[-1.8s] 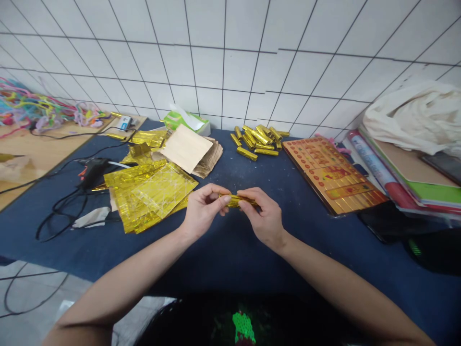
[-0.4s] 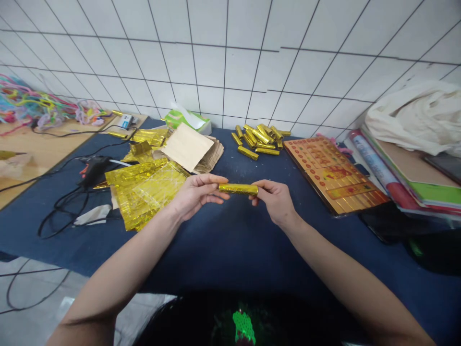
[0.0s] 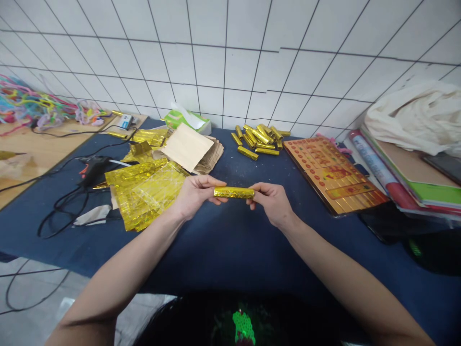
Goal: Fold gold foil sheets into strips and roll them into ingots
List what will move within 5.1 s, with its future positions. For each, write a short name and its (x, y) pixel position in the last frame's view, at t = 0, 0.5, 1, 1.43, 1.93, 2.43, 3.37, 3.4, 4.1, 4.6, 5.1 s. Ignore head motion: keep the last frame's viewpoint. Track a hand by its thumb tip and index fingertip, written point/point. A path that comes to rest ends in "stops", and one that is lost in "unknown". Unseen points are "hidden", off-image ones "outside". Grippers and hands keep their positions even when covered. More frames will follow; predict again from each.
rolled gold foil ingot: (234, 192) (234, 196) (235, 195) (236, 192) (288, 140) hidden hidden hidden hidden hidden hidden
gold foil sheet with cream paper back: (161, 187) (161, 187) (161, 187) (161, 187) (161, 187) (161, 187) (157, 192) (157, 191) (190, 133) (191, 139) (191, 139)
left hand: (225, 191)/(225, 186) (226, 194)/(227, 189) (228, 196)/(228, 190) (228, 195)/(226, 192) (228, 188)/(227, 188) (228, 188)/(227, 189) (248, 244)/(244, 239) (248, 244)/(244, 239) (247, 239)/(245, 234) (250, 253)/(240, 249) (251, 260)/(246, 252)
right hand: (248, 194)/(245, 195) (246, 197)/(240, 192) (247, 196)/(241, 192) (248, 192)/(243, 188) (292, 144)/(291, 139) unknown

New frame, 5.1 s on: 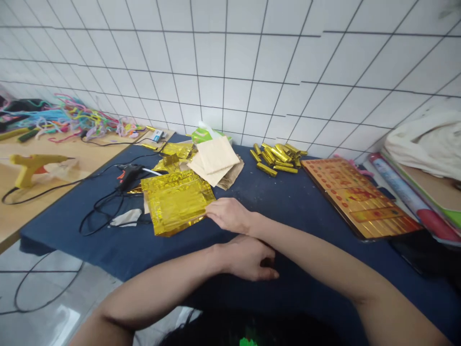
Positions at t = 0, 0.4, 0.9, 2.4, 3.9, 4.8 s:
gold foil sheet with tan paper back: (181, 205) (283, 193) (283, 210) (265, 216) (264, 225) (255, 227)
left hand: (277, 279)/(270, 270) (279, 268)/(280, 264) (272, 244)/(274, 220) (247, 223)/(251, 216) (252, 247)/(259, 233) (253, 221)/(252, 205)
right hand: (209, 215)/(210, 220) (299, 215)/(305, 215) (292, 242)/(285, 241) (283, 226)/(278, 224) (273, 246)/(267, 234) (275, 207)/(279, 209)

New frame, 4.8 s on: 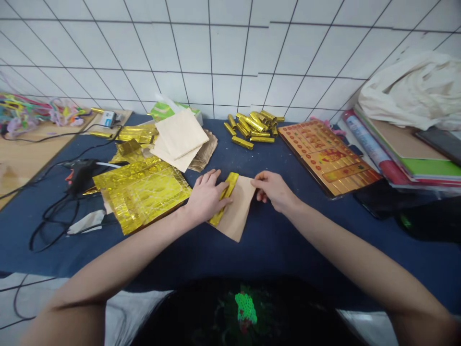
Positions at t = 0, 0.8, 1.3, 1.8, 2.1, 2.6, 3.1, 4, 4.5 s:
gold foil sheet with tan paper back: (233, 205) (236, 205) (235, 210) (232, 216) (231, 220) (231, 219) (233, 211) (236, 201) (236, 198)
left hand: (231, 199)/(228, 183) (232, 188)/(224, 196) (231, 193)/(220, 199) (233, 192)/(225, 201) (234, 194)/(227, 202) (235, 198)/(225, 203) (227, 197)/(218, 201) (222, 190)/(213, 195) (221, 180)/(209, 190)
right hand: (251, 182)/(255, 183) (246, 178)/(246, 188) (244, 181)/(243, 188) (240, 184)/(242, 189) (238, 189)/(241, 194) (239, 186)/(243, 195) (244, 184)/(245, 190) (249, 176)/(250, 181) (250, 175)/(250, 182)

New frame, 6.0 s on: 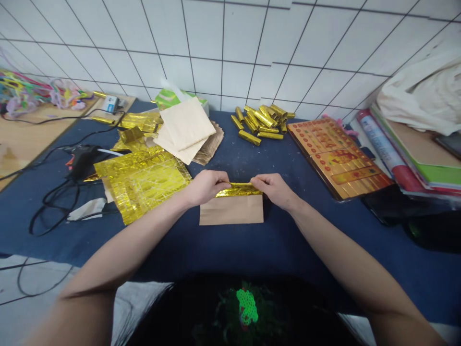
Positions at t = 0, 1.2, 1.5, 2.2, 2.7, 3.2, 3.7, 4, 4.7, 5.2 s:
gold foil sheet with tan paper back: (232, 203) (234, 192) (233, 192) (233, 192) (232, 190) (233, 185) (232, 184) (233, 180) (231, 183) (230, 184)
left hand: (230, 185)/(227, 191) (243, 206)/(241, 179) (247, 218)/(241, 183) (234, 216)/(225, 180) (234, 214)/(224, 179) (241, 206)/(224, 176) (239, 207)/(226, 180) (228, 183)/(226, 186) (227, 193)/(228, 181) (243, 235)/(237, 197)
right hand: (249, 182)/(253, 193) (244, 172)/(246, 178) (241, 187)/(237, 179) (249, 213)/(244, 184) (248, 206)/(242, 199) (252, 205)/(241, 195) (252, 191)/(247, 193) (246, 183)/(242, 185) (243, 183)/(242, 184) (242, 181)/(243, 184)

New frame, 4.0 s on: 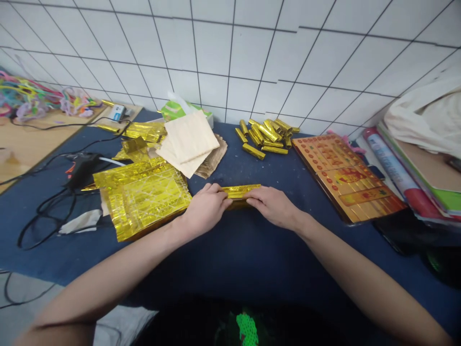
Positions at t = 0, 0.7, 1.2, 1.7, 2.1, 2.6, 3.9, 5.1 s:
left hand: (229, 199)/(227, 201) (228, 210)/(230, 196) (244, 257)/(238, 214) (247, 257)/(236, 209) (248, 257)/(238, 209) (249, 255)/(235, 207) (245, 250)/(234, 204) (248, 260)/(235, 210)
right hand: (249, 199)/(244, 201) (245, 199)/(244, 200) (244, 197)/(246, 200) (243, 201)/(246, 203) (246, 202)/(248, 205) (248, 205)/(243, 197) (263, 190)/(264, 189) (252, 188)/(254, 193)

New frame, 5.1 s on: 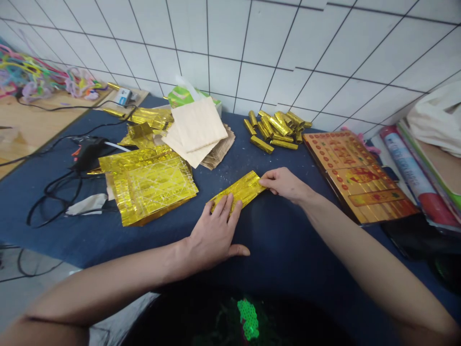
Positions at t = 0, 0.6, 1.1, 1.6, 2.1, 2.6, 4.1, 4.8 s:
left hand: (251, 253)/(240, 203) (247, 257)/(242, 211) (249, 256)/(242, 210) (247, 259)/(244, 210) (243, 259)/(245, 212) (244, 258)/(244, 210) (243, 273)/(240, 223) (234, 278)/(245, 219)
right hand: (258, 182)/(260, 188) (257, 182)/(261, 187) (258, 183)/(260, 186) (257, 181)/(260, 184) (258, 181)/(261, 184) (259, 182)/(261, 184) (243, 207)/(236, 180) (245, 206)/(237, 178)

